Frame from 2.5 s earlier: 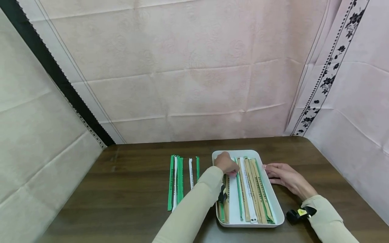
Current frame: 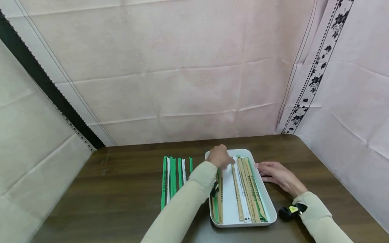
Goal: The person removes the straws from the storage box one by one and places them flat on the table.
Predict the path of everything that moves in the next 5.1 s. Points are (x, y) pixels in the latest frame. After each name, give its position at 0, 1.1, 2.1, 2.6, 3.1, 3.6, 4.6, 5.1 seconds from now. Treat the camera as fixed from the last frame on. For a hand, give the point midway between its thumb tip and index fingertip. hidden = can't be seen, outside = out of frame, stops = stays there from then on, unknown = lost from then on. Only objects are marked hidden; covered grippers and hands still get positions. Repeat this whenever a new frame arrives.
brown paper-wrapped straw: (246, 190) (231, 185) (177, 184) stops
brown paper-wrapped straw: (237, 191) (237, 191) (237, 191) (237, 191) (237, 191) (227, 187) (229, 184) (200, 168)
left hand: (230, 163) (228, 163) (174, 167) (177, 167) (204, 151) (229, 163) (228, 162) (201, 148)

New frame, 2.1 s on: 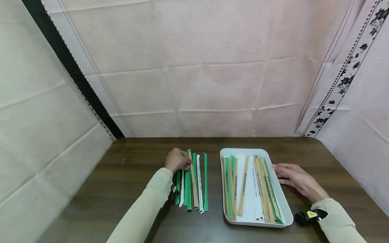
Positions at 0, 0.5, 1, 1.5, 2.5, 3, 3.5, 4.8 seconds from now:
brown paper-wrapped straw: (244, 186) (244, 186) (244, 186) (246, 186) (249, 183) (222, 165) (202, 178) (210, 173)
left hand: (189, 162) (191, 163) (220, 148) (245, 162) (243, 161) (217, 145) (196, 158) (241, 155)

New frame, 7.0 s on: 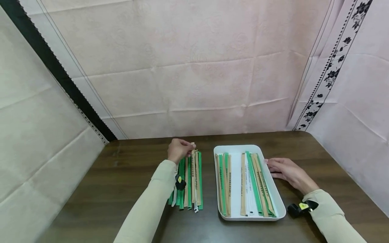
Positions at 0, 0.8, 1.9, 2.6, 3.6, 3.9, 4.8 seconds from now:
brown paper-wrapped straw: (194, 177) (194, 178) (191, 166) (191, 166) hidden hidden hidden
brown paper-wrapped straw: (243, 184) (243, 184) (242, 182) (236, 170) (188, 172) (188, 175) (188, 171)
left hand: (193, 146) (193, 149) (240, 163) (235, 152) (186, 154) (187, 157) (225, 149)

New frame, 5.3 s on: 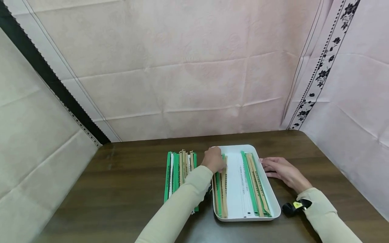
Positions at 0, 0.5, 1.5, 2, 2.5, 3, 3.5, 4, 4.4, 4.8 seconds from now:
brown paper-wrapped straw: (224, 186) (225, 178) (168, 178) stops
left hand: (222, 165) (221, 157) (167, 157) (167, 159) (183, 144) (222, 159) (225, 171) (222, 169) stops

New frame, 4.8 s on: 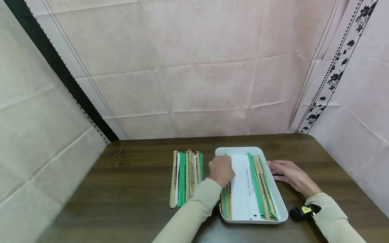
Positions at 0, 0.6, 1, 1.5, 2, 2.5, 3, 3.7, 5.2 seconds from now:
brown paper-wrapped straw: (226, 192) (214, 168) (179, 170) (175, 176) stops
green wrapped straw: (229, 191) (229, 191) (229, 191) (229, 191) (229, 191) (229, 191) (228, 185) (225, 175) hidden
left hand: (228, 171) (210, 154) (177, 156) (173, 161) (187, 150) (226, 156) (228, 160) (218, 144) (204, 144)

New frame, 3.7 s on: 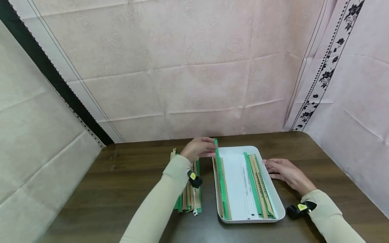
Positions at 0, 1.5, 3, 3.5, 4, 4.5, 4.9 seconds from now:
green wrapped straw: (221, 175) hidden hidden hidden hidden (166, 183) (166, 183)
brown and green straw pair: (225, 188) (225, 188) (229, 181) (196, 169) (171, 175) (172, 176) (178, 177)
left hand: (214, 144) (200, 145) (223, 158) (191, 149) (171, 154) (172, 157) (174, 158)

